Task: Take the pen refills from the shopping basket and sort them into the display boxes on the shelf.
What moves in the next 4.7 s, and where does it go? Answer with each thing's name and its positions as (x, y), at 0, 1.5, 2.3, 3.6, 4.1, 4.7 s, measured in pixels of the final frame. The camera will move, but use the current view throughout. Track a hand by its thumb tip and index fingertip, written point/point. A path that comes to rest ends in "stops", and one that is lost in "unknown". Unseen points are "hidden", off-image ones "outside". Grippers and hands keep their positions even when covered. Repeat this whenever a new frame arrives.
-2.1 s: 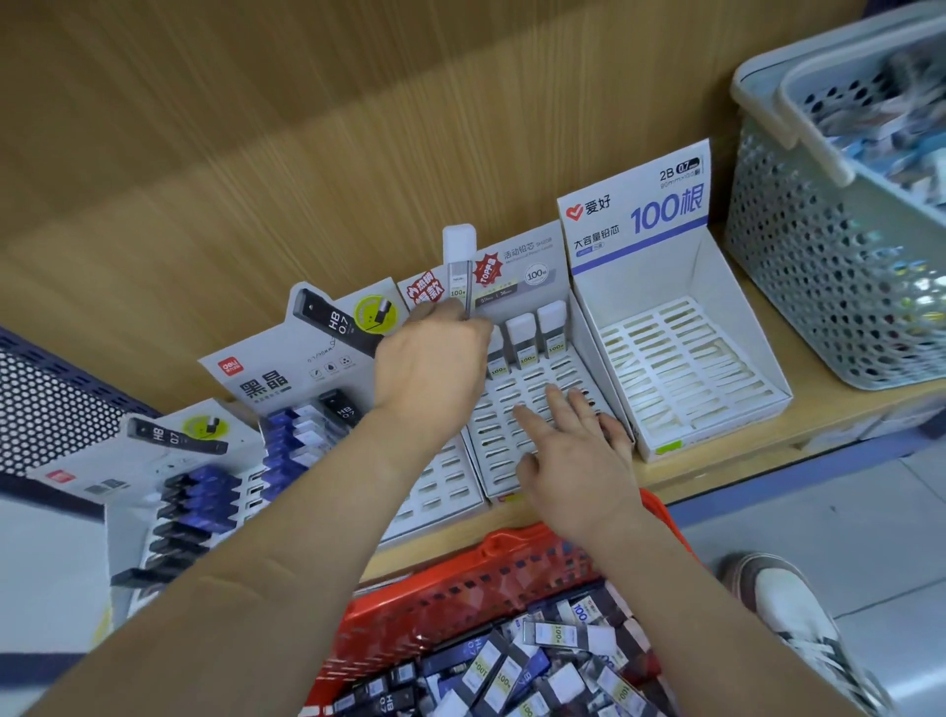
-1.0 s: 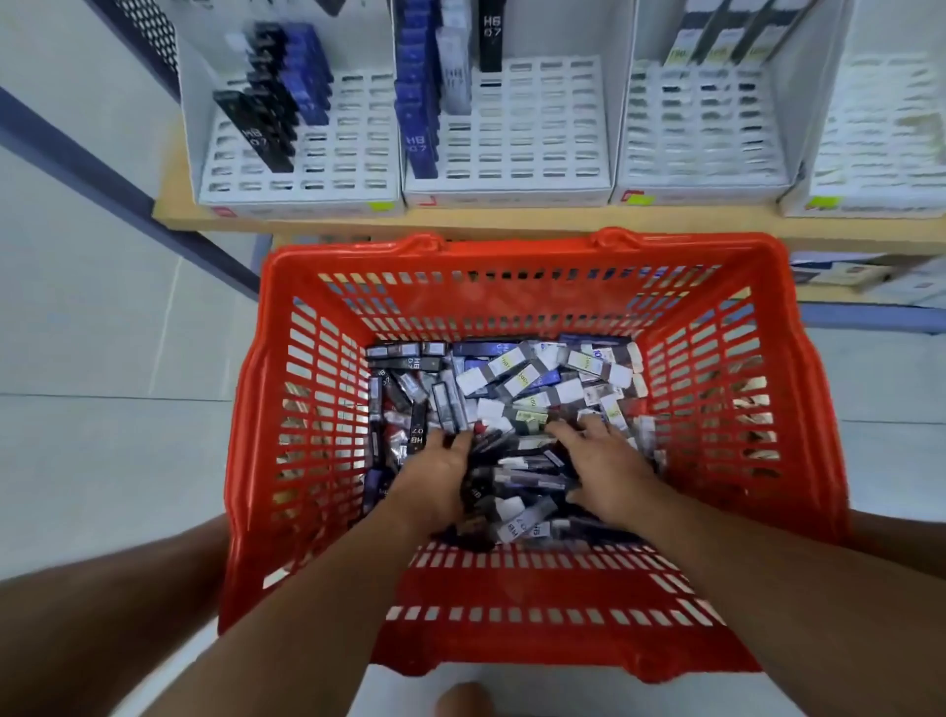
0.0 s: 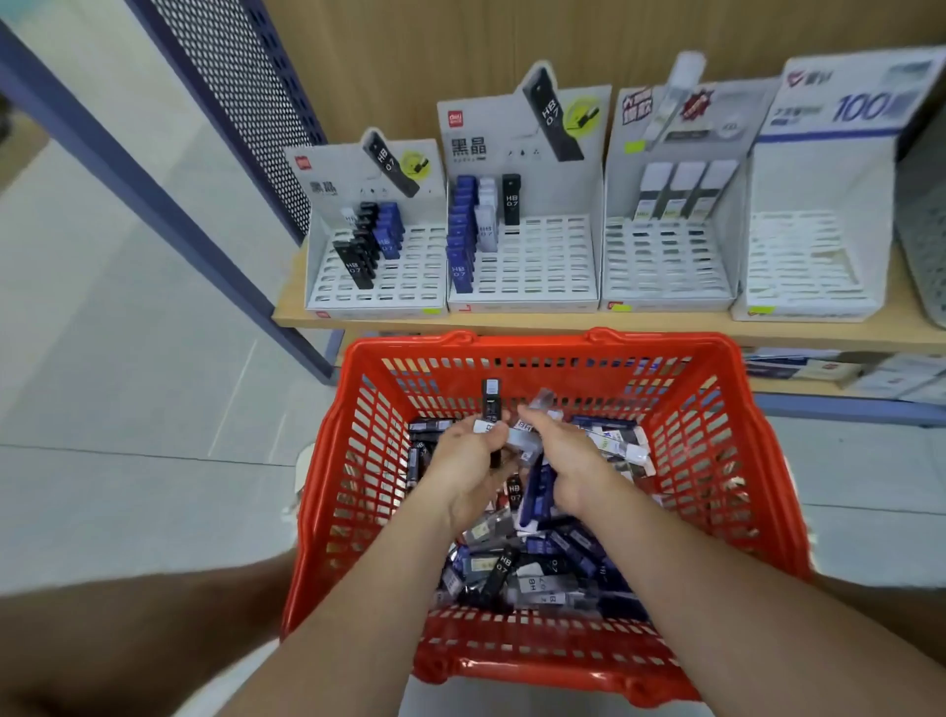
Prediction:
black HB 0.7 refill case: (492, 414) (494, 272) (518, 191) (535, 160) stops
translucent HB 0.7 refill case: hidden hidden hidden (572, 203) (547, 159) (550, 252)
blue HB 0.7 refill case: (531, 492) (536, 402) (563, 332) (586, 338) (577, 332) (583, 327)
blue HB 0.7 refill case: (545, 497) (562, 393) (589, 332) (607, 330) stops
translucent HB 0.7 refill case: hidden (542, 277) (607, 244) (557, 258) (579, 253) (572, 252)
translucent HB 0.7 refill case: hidden (562, 324) (597, 287) (592, 268) (601, 268) (590, 249)
left hand: (508, 430)/(514, 424) (453, 250)/(453, 224) (511, 172)/(512, 163) (561, 194)/(565, 175) (518, 160)/(528, 143) (552, 225)/(552, 212)
right hand: (510, 401)/(514, 424) (512, 301)/(499, 305) (587, 226)/(567, 245) (538, 248)/(536, 255) (560, 242)/(532, 239) (529, 251)/(537, 247)

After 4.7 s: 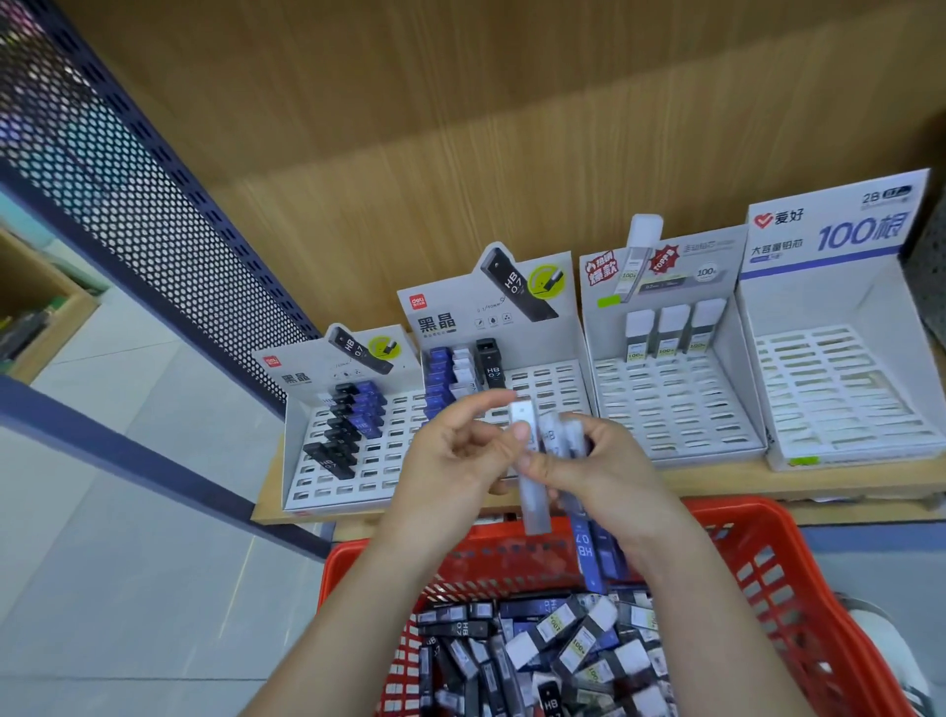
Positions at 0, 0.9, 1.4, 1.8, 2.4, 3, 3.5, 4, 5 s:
translucent HB 0.7 refill case: (529, 467) (468, 405) stops
blue HB 0.7 refill case: (587, 550) (568, 513) (557, 519) (566, 472) (480, 443) (501, 359) (511, 355) stops
blue HB 0.7 refill case: (609, 550) (596, 521) (587, 524) (589, 494) (546, 544) (553, 546) (558, 547) (568, 531) (549, 448)
white-capped grey refill case: hidden hidden hidden hidden (535, 574) (537, 560) (542, 555) (554, 544) (628, 479)
translucent HB 0.7 refill case: (557, 451) (608, 466) (593, 466) (615, 444) (553, 453) (562, 491) (571, 473) (588, 467) (658, 450)
left hand: (527, 430)/(527, 405) (449, 393)/(449, 406) (458, 383)/(458, 390) (580, 473)/(586, 477) (468, 424)/(465, 425) (481, 349)/(491, 336) (504, 335)/(520, 326) (503, 331)/(508, 321) (512, 460)/(520, 439)
right hand: (507, 458)/(516, 446) (620, 404)/(596, 426) (604, 404)/(584, 430) (621, 392)/(612, 412) (520, 421)/(527, 434) (557, 426)/(535, 430) (572, 423)/(543, 426) (592, 412)/(565, 415) (668, 398)/(661, 413)

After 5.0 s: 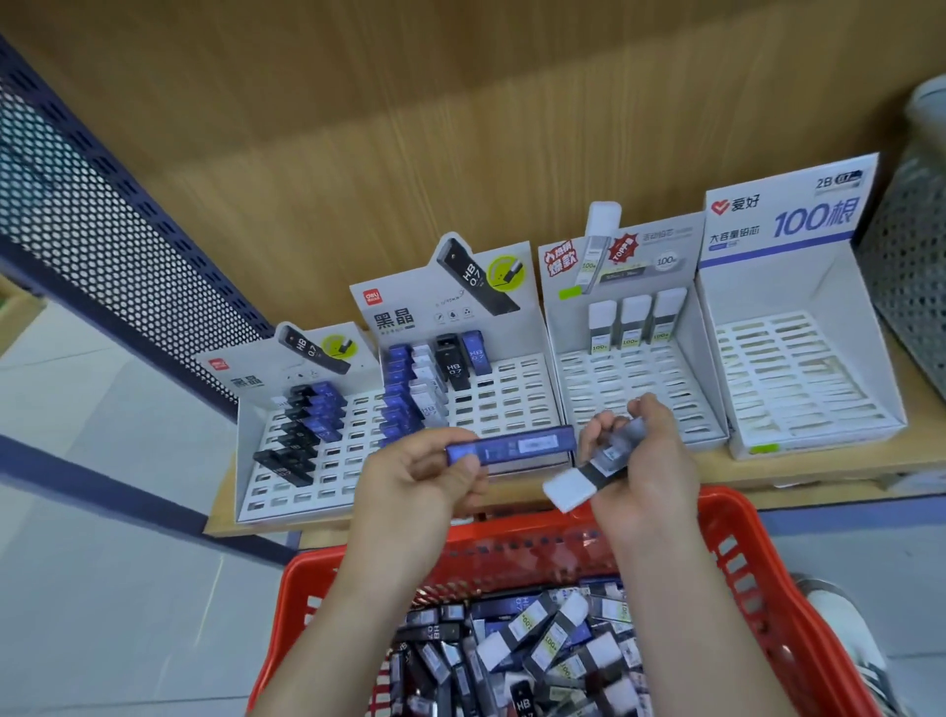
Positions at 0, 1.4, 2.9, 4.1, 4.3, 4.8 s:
blue HB 0.7 refill case: (510, 446) (478, 364) stops
white-capped grey refill case: (591, 475) (568, 506) hidden (196, 516) (220, 526) (297, 507)
translucent HB 0.7 refill case: (621, 444) (589, 455) (417, 462) (316, 606) (324, 608) (386, 559)
left hand: (470, 461)/(478, 439) (467, 334)/(466, 333) (309, 537)/(362, 450) (184, 517)/(187, 485) (197, 544)/(210, 497) (256, 478)/(274, 423)
right hand: (630, 390)/(624, 406) (599, 412)/(580, 414) (382, 441)/(385, 440) (208, 547)/(209, 584) (223, 568)/(224, 594) (327, 520)/(321, 503)

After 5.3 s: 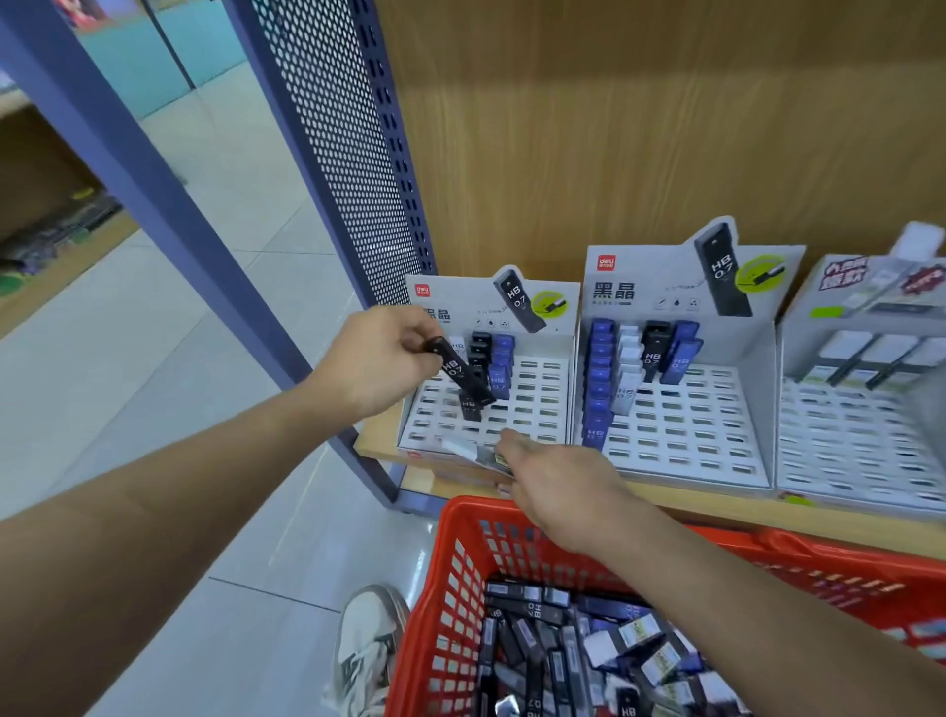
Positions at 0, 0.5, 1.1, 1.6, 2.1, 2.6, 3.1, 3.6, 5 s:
white-capped grey refill case: (482, 455) (739, 380) (764, 403) (763, 404) (825, 422) (876, 414) (792, 352) (810, 353) (797, 356)
black HB 0.7 refill case: (461, 371) (642, 367) (663, 363) (667, 371) hidden hidden hidden hidden (655, 369)
translucent HB 0.7 refill case: (689, 509) (718, 488) (743, 484) (774, 498) (931, 534) (940, 512) (920, 516) (902, 522) (867, 413)
left hand: (434, 362)/(445, 354) (613, 344)/(643, 321) (657, 342)/(669, 326) (663, 330)/(665, 339) (828, 393)/(859, 371) (863, 369)/(863, 363) (801, 332)/(817, 315) (828, 330)/(811, 332) (820, 406)/(846, 433)
right hand: (526, 476)/(499, 440) (696, 391)/(664, 396) (736, 402)/(710, 433) (755, 398)/(716, 423) (896, 413)/(806, 447) (912, 420)/(909, 399) (903, 444)/(902, 416) (888, 450)/(874, 431) (902, 366)/(893, 344)

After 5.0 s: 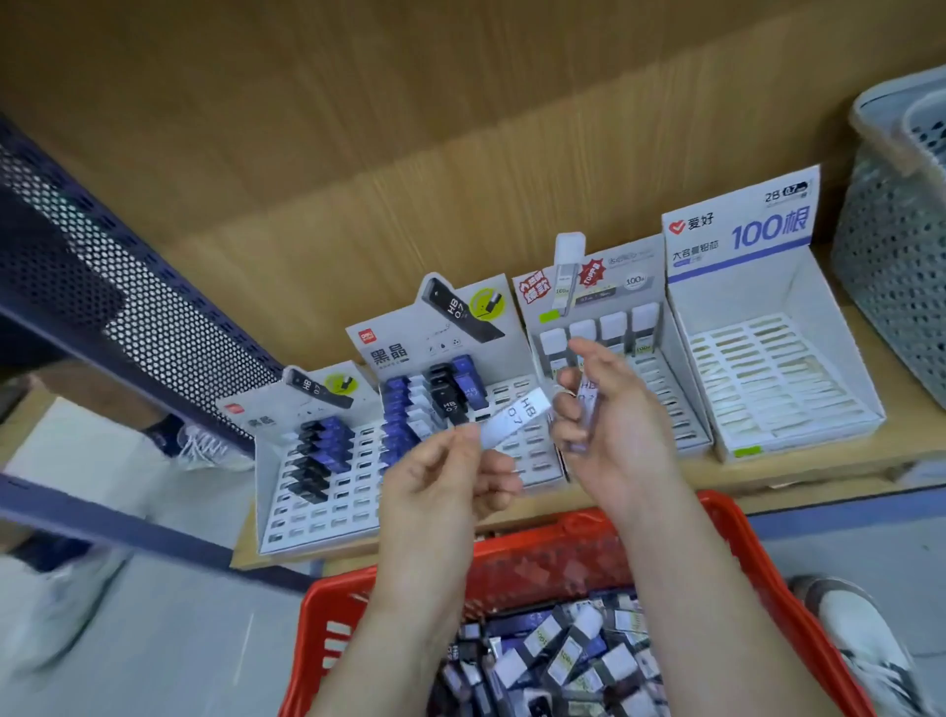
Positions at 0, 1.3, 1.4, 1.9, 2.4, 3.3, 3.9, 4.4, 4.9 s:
translucent HB 0.7 refill case: (510, 420) (418, 530) (417, 533) (328, 545) (239, 532) (261, 451) (269, 461) (284, 453) (287, 449)
translucent HB 0.7 refill case: (585, 409) (443, 486) (439, 490) (339, 504) (269, 505) (248, 465) (253, 470) (261, 472) (275, 472)
left hand: (473, 428)/(499, 442) (409, 475)/(415, 490) (408, 477)/(418, 474) (322, 495)/(327, 492) (246, 486)/(251, 492) (247, 449)/(248, 436) (273, 439)/(259, 443) (287, 427)/(280, 431) (286, 444)/(277, 441)
right hand: (573, 356)/(561, 341) (435, 480)/(422, 448) (431, 490)/(420, 458) (359, 512)/(346, 517) (313, 493)/(298, 510) (348, 499)/(320, 497) (344, 520)/(330, 490) (349, 520)/(335, 495) (341, 517)/(326, 489)

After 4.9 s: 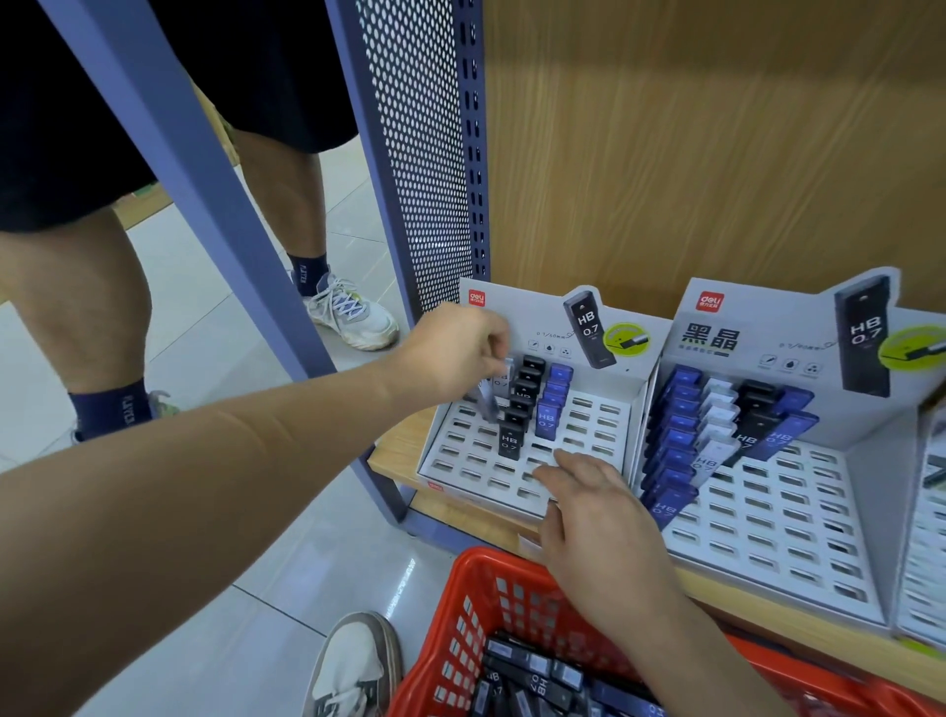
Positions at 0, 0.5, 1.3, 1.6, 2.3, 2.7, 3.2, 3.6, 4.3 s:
left hand: (500, 368)/(498, 360) (473, 378)/(480, 368) (491, 373)/(511, 369) (472, 338)/(500, 335) outside outside outside outside outside
right hand: (547, 495)/(528, 447) (546, 494)/(525, 443) (584, 624)/(556, 510) (573, 558)/(534, 474) outside outside/(651, 702) outside outside outside

